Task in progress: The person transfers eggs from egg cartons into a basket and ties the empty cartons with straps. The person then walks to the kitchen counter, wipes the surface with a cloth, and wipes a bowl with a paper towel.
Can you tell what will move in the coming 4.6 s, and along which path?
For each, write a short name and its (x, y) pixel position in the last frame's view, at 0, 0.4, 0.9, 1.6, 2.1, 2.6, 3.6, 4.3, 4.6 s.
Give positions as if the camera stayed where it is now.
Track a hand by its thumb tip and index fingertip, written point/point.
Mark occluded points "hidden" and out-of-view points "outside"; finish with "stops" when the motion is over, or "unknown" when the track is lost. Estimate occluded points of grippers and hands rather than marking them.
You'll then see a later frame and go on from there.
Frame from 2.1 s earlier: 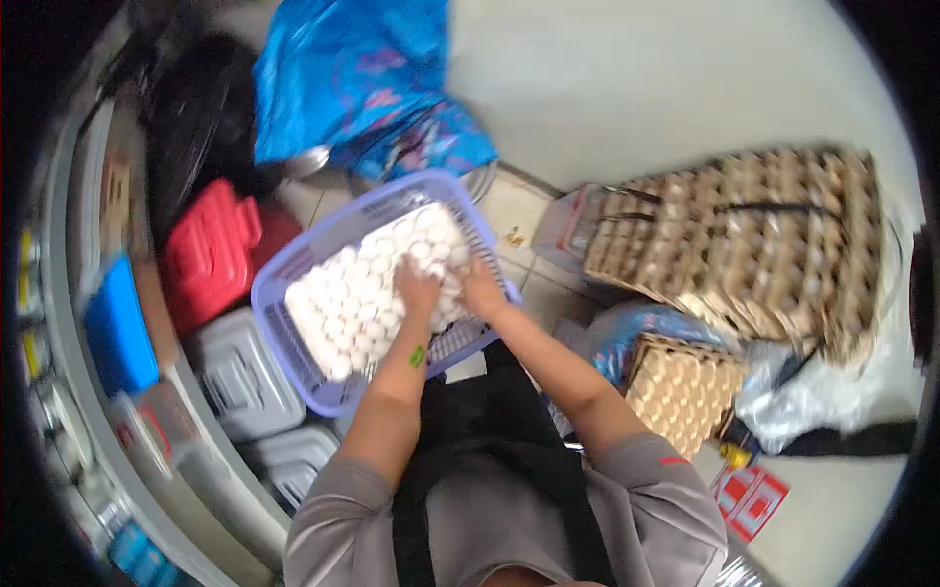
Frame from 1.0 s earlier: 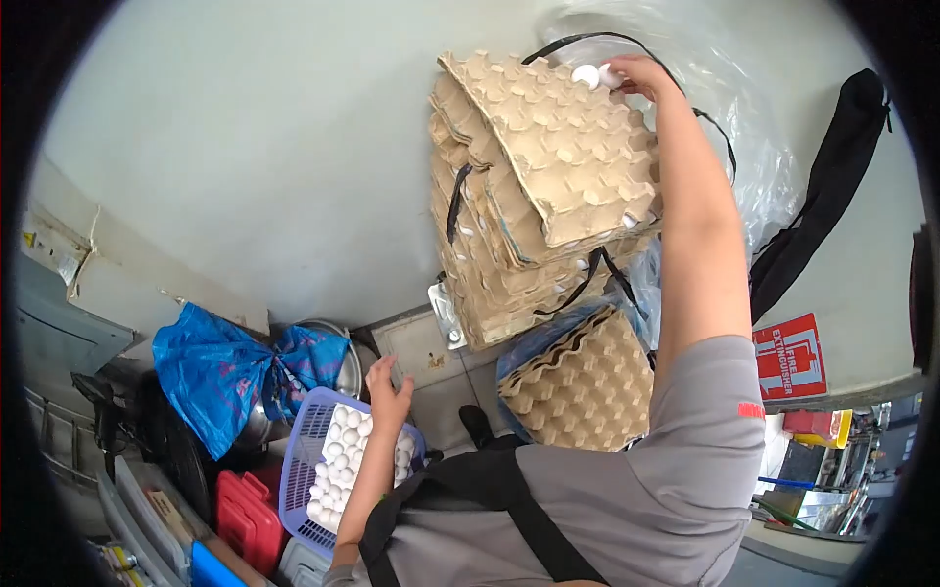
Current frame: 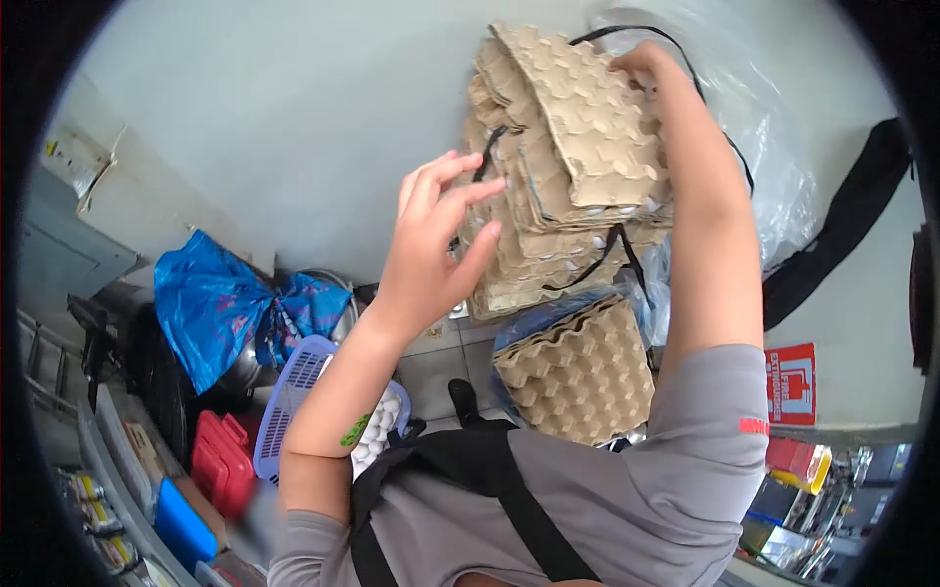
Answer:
brown cardboard egg tray: (587, 117) (587, 117) (587, 117) (587, 117) (593, 121) (813, 306) (590, 379) (636, 461) (633, 416)
handful of white eggs: (621, 126) (561, 214) (326, 378) hidden hidden hidden hidden hidden hidden
left hand: (485, 228)/(495, 189) (277, 404)/(274, 395) (340, 522)/(340, 519) (361, 557)/(370, 547) (424, 560)/(429, 551) (429, 544)/(433, 539) (521, 374)/(509, 354) (594, 387)/(578, 379) (559, 408)/(562, 366)
right hand: (607, 69)/(633, 66) (569, 255)/(539, 186) (325, 386)/(325, 370) (328, 392)/(311, 376) (564, 150)/(586, 126) (895, 407)/(903, 371) (616, 433)/(626, 428) (673, 503)/(684, 488) (645, 470)/(653, 457)

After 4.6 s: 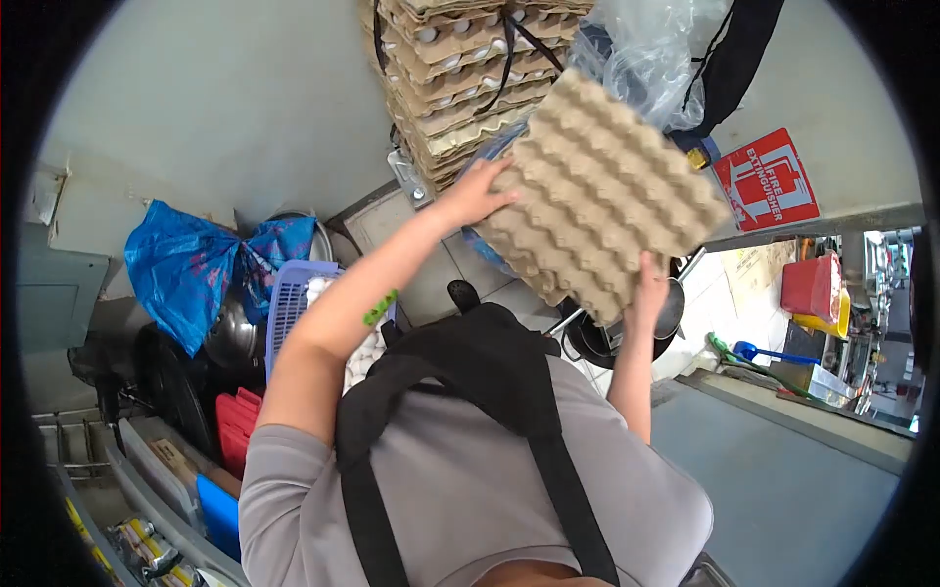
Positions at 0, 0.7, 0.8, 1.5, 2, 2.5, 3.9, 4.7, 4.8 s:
brown cardboard egg tray: (605, 194) (556, 200) (552, 196) (554, 198) (548, 195) stops
left hand: (518, 199)/(508, 161) (491, 199)/(486, 160) (489, 193)/(483, 154) (555, 181)/(580, 151) (428, 151)/outside (223, 170)/(296, 70) outside outside outside
right hand: (644, 254)/(650, 244) (593, 242)/(604, 244) (593, 240)/(605, 242) (634, 197)/(664, 194) (598, 91)/(625, 73) outside outside outside outside

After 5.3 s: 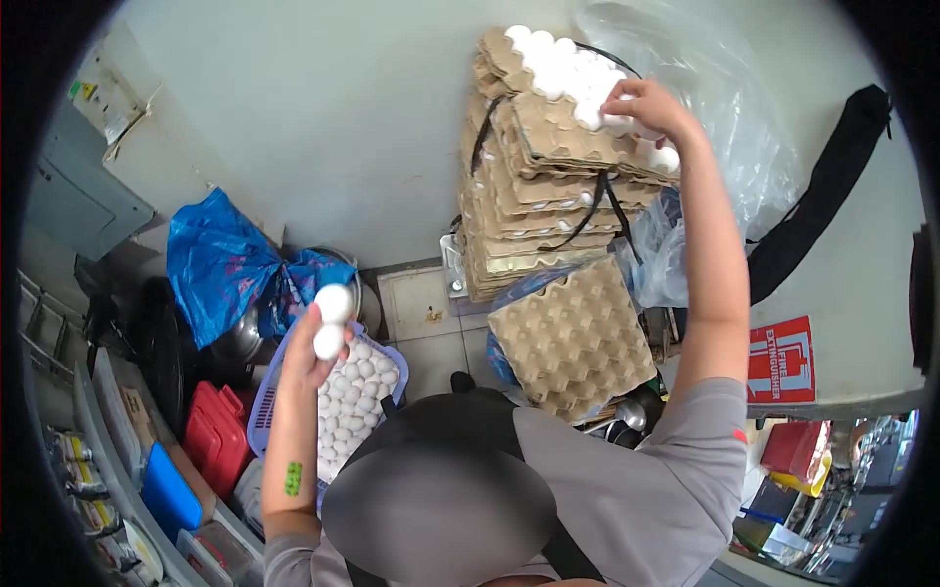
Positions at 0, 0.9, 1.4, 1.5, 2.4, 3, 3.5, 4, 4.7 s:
handful of white eggs: (332, 321) (285, 461) (306, 377) (307, 373) hidden hidden hidden hidden hidden
handful of white eggs: (632, 123) (614, 144) (308, 352) (310, 350) hidden hidden hidden hidden hidden
handful of white eggs: hidden hidden hidden hidden hidden hidden hidden (630, 118) (599, 99)
handful of white eggs: hidden hidden hidden hidden hidden (646, 135) (679, 166) (672, 160) (682, 140)
left hand: (303, 301)/(339, 299) (271, 450)/(281, 448) (311, 373)/(306, 379) (312, 368)/(307, 375) (348, 390)/(324, 379) (374, 305)/(367, 282) (630, 141)/(637, 134) (627, 127)/(628, 105) (670, 154)/(656, 118)
right hand: (604, 110)/(613, 107) (615, 131)/(600, 115) (306, 369)/(308, 352) (309, 365)/(310, 350) (349, 320)/(339, 302) (633, 148)/(653, 147) (681, 149)/(679, 144) (663, 167)/(674, 158) (675, 130)/(670, 125)

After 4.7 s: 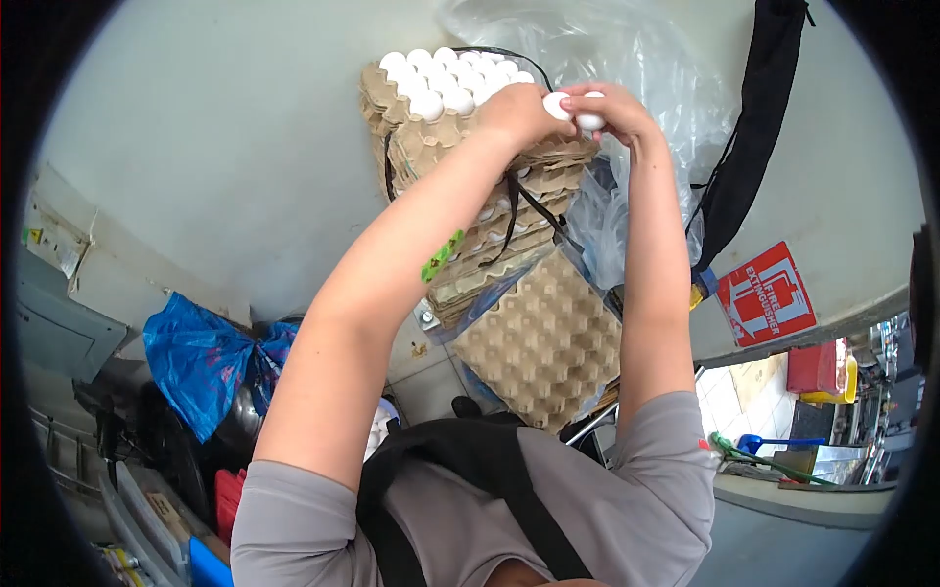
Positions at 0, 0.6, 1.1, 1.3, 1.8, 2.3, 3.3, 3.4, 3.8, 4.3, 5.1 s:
handful of white eggs: (471, 103) (410, 102) (299, 213) (264, 287) (239, 450) (319, 436) hidden hidden hidden hidden hidden
handful of white eggs: (577, 110) (579, 117) (591, 99) (566, 114) (570, 110) (330, 426) hidden hidden hidden hidden hidden
handful of white eggs: hidden hidden hidden hidden hidden hidden hidden hidden (522, 84) (548, 61) (558, 65)
left hand: (568, 130)/(544, 98) (405, 63)/(429, 75) (279, 184)/(318, 178) (242, 264)/(275, 250) (231, 442)/(238, 428) (330, 435)/(316, 435) (359, 454)/(345, 446) (361, 461)/(349, 452) (356, 489)/(345, 488) (346, 482)/(337, 479) (424, 129)/(425, 107)
right hand: (565, 103)/(562, 99) (550, 117)/(554, 110) (601, 79)/(589, 67) (536, 106)/(555, 107) (537, 88)/(556, 100) (318, 433)/(329, 421) (342, 392)/(330, 379) (336, 352)/(324, 335) (520, 92)/(521, 84) (549, 55)/(545, 64) (562, 45)/(547, 36)

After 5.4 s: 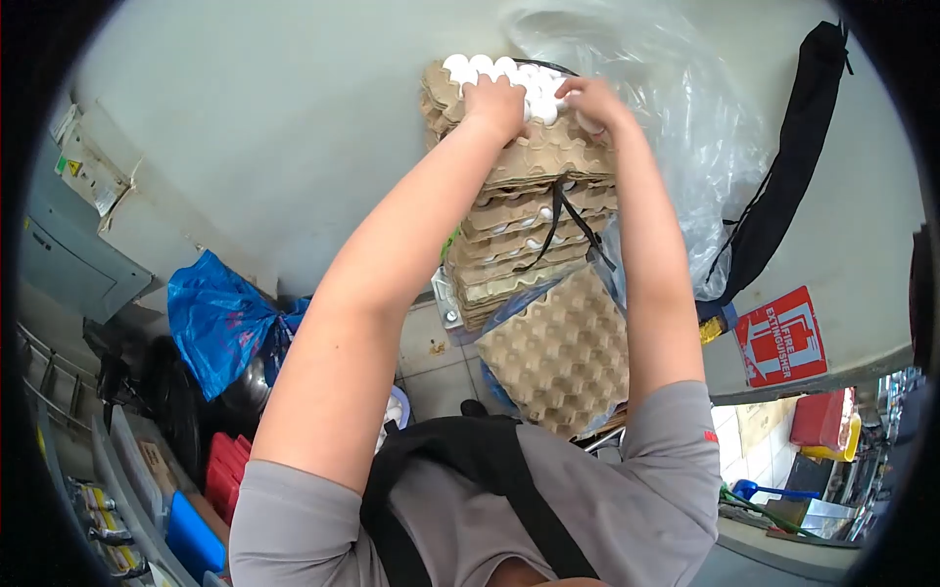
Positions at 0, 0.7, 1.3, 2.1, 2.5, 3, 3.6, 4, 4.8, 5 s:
handful of white eggs: (585, 112) (573, 112) (585, 100) (591, 104) (532, 122) (349, 407) (364, 407) (373, 402) hidden hidden
handful of white eggs: (498, 109) (522, 98) (520, 104) (508, 90) (420, 96) (306, 417) (353, 420) (361, 418) hidden hidden
left hand: (521, 129)/(516, 93) (525, 114)/(509, 89) (524, 116)/(518, 95) (528, 78)/(501, 72) (389, 78)/(424, 74) (294, 404)/(303, 407) (358, 418)/(348, 419) (367, 422)/(350, 419) (359, 447)/(358, 444) (360, 446)/(359, 443)
right hand: (556, 99)/(554, 91) (547, 129)/(544, 100) (572, 96)/(576, 82) (600, 92)/(585, 82) (548, 108)/(513, 93) (338, 403)/(340, 398) (367, 420)/(360, 403) (381, 419)/(370, 406) (520, 95)/(531, 92) (522, 96)/(535, 94)

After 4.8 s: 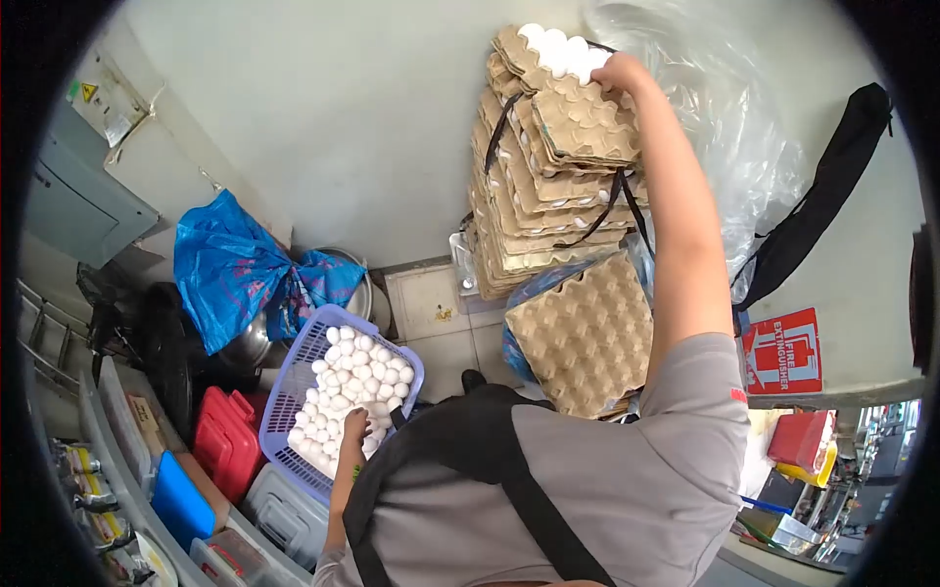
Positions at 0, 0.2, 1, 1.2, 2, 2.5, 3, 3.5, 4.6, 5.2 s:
handful of white eggs: (601, 68) (608, 73) (604, 71) (654, 66) (654, 70) (653, 72) (701, 143) (603, 254) (327, 343) hidden
handful of white eggs: hidden hidden hidden hidden (525, 35) (539, 36) hidden hidden (317, 359) hidden
left hand: (367, 411)/(364, 408) (368, 410)/(366, 406) (556, 72)/(555, 49) (564, 75)/(565, 55) (536, 11)/(529, 18) (557, 49)/(521, 42) (562, 51)/(527, 39) (449, 35)/(472, 52) (319, 354)/(316, 364) (331, 360)/(315, 369)
right hand: (593, 77)/(603, 76) (596, 79)/(608, 79) (583, 64)/(591, 70) (655, 52)/(637, 45) (605, 88)/(626, 83) (640, 59)/(646, 61) (702, 127)/(697, 113) (623, 273)/(593, 237) (328, 363)/(325, 346) (343, 347)/(326, 328)

